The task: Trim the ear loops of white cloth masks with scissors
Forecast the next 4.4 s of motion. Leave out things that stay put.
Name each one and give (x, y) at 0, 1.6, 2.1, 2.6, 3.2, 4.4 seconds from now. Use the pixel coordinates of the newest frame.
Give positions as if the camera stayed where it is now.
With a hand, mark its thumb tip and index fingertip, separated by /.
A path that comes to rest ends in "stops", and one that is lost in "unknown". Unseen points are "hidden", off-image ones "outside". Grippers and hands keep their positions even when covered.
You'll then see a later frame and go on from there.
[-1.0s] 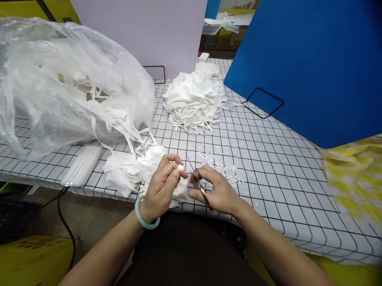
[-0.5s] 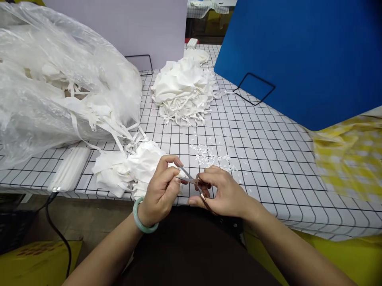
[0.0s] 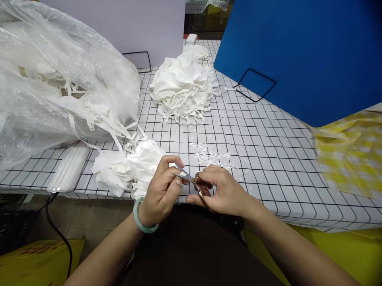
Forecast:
copper-handled scissors: (194, 181) (336, 88) hidden hidden (189, 145) (179, 164)
white cloth mask: (155, 168) (203, 142) (267, 63) (210, 134) (158, 167) (163, 158)
left hand: (179, 177)/(190, 185) (148, 159)/(152, 159) (181, 162)/(188, 142) (110, 99)/(131, 115) (123, 258)/(166, 226) (154, 159)/(167, 173)
right hand: (183, 196)/(207, 195) (254, 106)/(281, 103) unknown

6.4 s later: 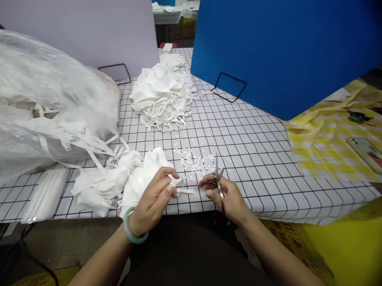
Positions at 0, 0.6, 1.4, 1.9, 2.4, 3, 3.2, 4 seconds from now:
copper-handled scissors: (218, 182) (180, 126) (142, 153) (189, 205) (171, 165) (146, 135) (145, 133) (164, 176)
white cloth mask: (149, 171) (155, 169) (160, 92) stops
white cloth mask: hidden hidden (131, 169) (115, 181) (142, 191) (143, 173) (135, 173) (142, 197)
left hand: (168, 185)/(172, 200) (104, 132)/(116, 124) (142, 179)/(144, 176) (100, 154)/(104, 153) (146, 177)/(161, 183) (129, 184)/(135, 191) (118, 178)/(121, 175) (134, 174)/(148, 186)
right hand: (200, 193)/(202, 188) (157, 139)/(162, 138) (139, 161)/(145, 158) (173, 230)/(183, 216) (153, 186)/(155, 173) (136, 155)/(146, 156) (133, 154)/(143, 154) (150, 189)/(161, 186)

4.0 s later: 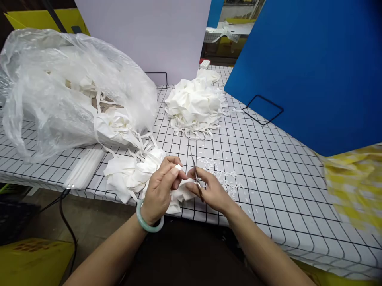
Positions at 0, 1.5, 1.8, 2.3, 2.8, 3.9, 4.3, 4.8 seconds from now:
copper-handled scissors: (196, 176) (226, 198) (244, 200) (273, 202) (218, 186) (215, 157) (213, 149) (187, 162)
white cloth mask: (181, 188) (185, 183) (190, 190) (202, 200) (182, 204) (182, 202) (190, 200) (181, 202)
left hand: (176, 166)/(186, 180) (220, 183)/(222, 196) (233, 196)/(235, 209) (169, 179)/(179, 175) (167, 166)/(168, 175) (170, 176)/(182, 192) (186, 185)/(185, 194) (175, 162)/(184, 171)
right hand: (183, 185)/(189, 184) (216, 202)/(236, 215) (221, 205)/(220, 191) (240, 201)/(242, 202) (191, 193)/(192, 180) (195, 175)/(197, 171) (198, 170)/(195, 167) (172, 173)/(176, 172)

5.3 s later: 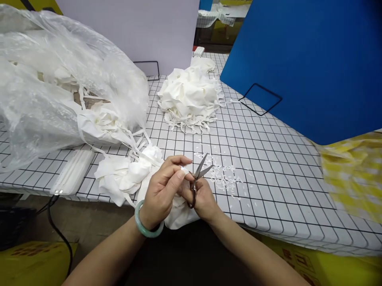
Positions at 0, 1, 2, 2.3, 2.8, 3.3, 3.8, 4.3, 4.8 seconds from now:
copper-handled scissors: (195, 181) (199, 190) (244, 191) (199, 213) (230, 33) (195, 167) (180, 160) (226, 236) (210, 205)
white cloth mask: (179, 211) (180, 205) (180, 205) (166, 198) (190, 93) (191, 102) stops
white cloth mask: hidden hidden hidden hidden hidden (150, 168) (145, 167) (130, 157) (151, 176)
left hand: (182, 171)/(193, 182) (189, 181)/(191, 193) (199, 174)/(199, 186) (141, 189)/(140, 198) (180, 50)/(182, 53) (202, 163)/(209, 165) (162, 173)/(166, 174) (142, 160)/(148, 158) (189, 206)/(195, 221)
right hand: (173, 189)/(181, 190) (188, 206)/(211, 205) (225, 192)/(229, 195) (193, 217)/(197, 207) (211, 62)/(216, 62) (196, 178)/(195, 171) (175, 169)/(180, 166) (217, 258)/(222, 238) (170, 184)/(174, 173)

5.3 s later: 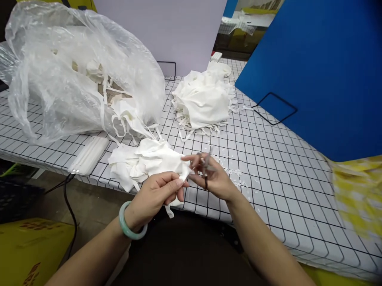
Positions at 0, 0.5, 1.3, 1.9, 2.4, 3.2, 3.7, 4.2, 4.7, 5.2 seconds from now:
copper-handled scissors: (205, 168) (203, 164) (185, 169) (207, 184) (209, 187) (215, 186) (240, 185) (311, 194) (336, 196) (200, 171)
white cloth mask: (162, 163) (156, 157) (156, 157) (161, 158) (164, 159) (167, 159) (177, 165) (186, 167) (187, 184) (177, 182)
left hand: (183, 179)/(187, 188) (168, 165)/(170, 177) (162, 161)/(170, 172) (192, 171)/(199, 177) (196, 174)/(202, 180) (206, 174)/(211, 183) (228, 186)/(234, 192) (155, 176)/(162, 162) (174, 140)/(172, 146) (172, 172)/(166, 167)
right hand: (189, 177)/(195, 170) (179, 175)/(188, 170) (172, 172)/(183, 167) (199, 194)/(212, 195) (200, 197)/(219, 202) (205, 194)/(225, 204) (219, 191)/(225, 186) (257, 198)/(270, 195) (300, 211)/(311, 206) (183, 176)/(193, 175)

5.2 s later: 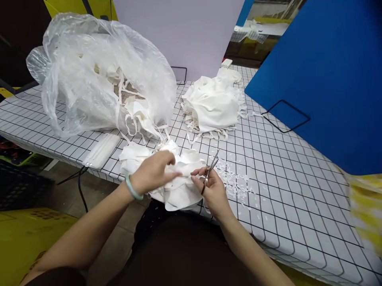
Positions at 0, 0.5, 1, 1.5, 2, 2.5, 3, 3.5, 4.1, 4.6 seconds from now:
copper-handled scissors: (208, 172) (214, 173) (200, 161) (208, 146) (192, 155) (210, 185) (211, 187) (214, 187) (245, 201) (242, 126)
white cloth mask: (184, 181) (178, 176) (183, 178) (191, 181) (187, 187) (190, 180) (189, 177) (188, 173) (206, 182) (191, 168)
left hand: (180, 170)/(175, 165) (151, 149)/(156, 153) (181, 177)/(183, 172) (181, 173)/(182, 184) (180, 154)/(188, 168) (198, 173)/(202, 186) (203, 176)/(209, 187) (207, 177)/(212, 188) (196, 167)/(200, 178) (212, 133)/(215, 135)
right hand: (191, 175)/(200, 175) (199, 173)/(207, 172) (188, 161)/(195, 160) (196, 162)/(195, 155) (181, 172)/(183, 162) (199, 198)/(215, 198) (201, 199)/(220, 201) (205, 196)/(226, 203) (221, 203)/(230, 192) (214, 131)/(224, 133)

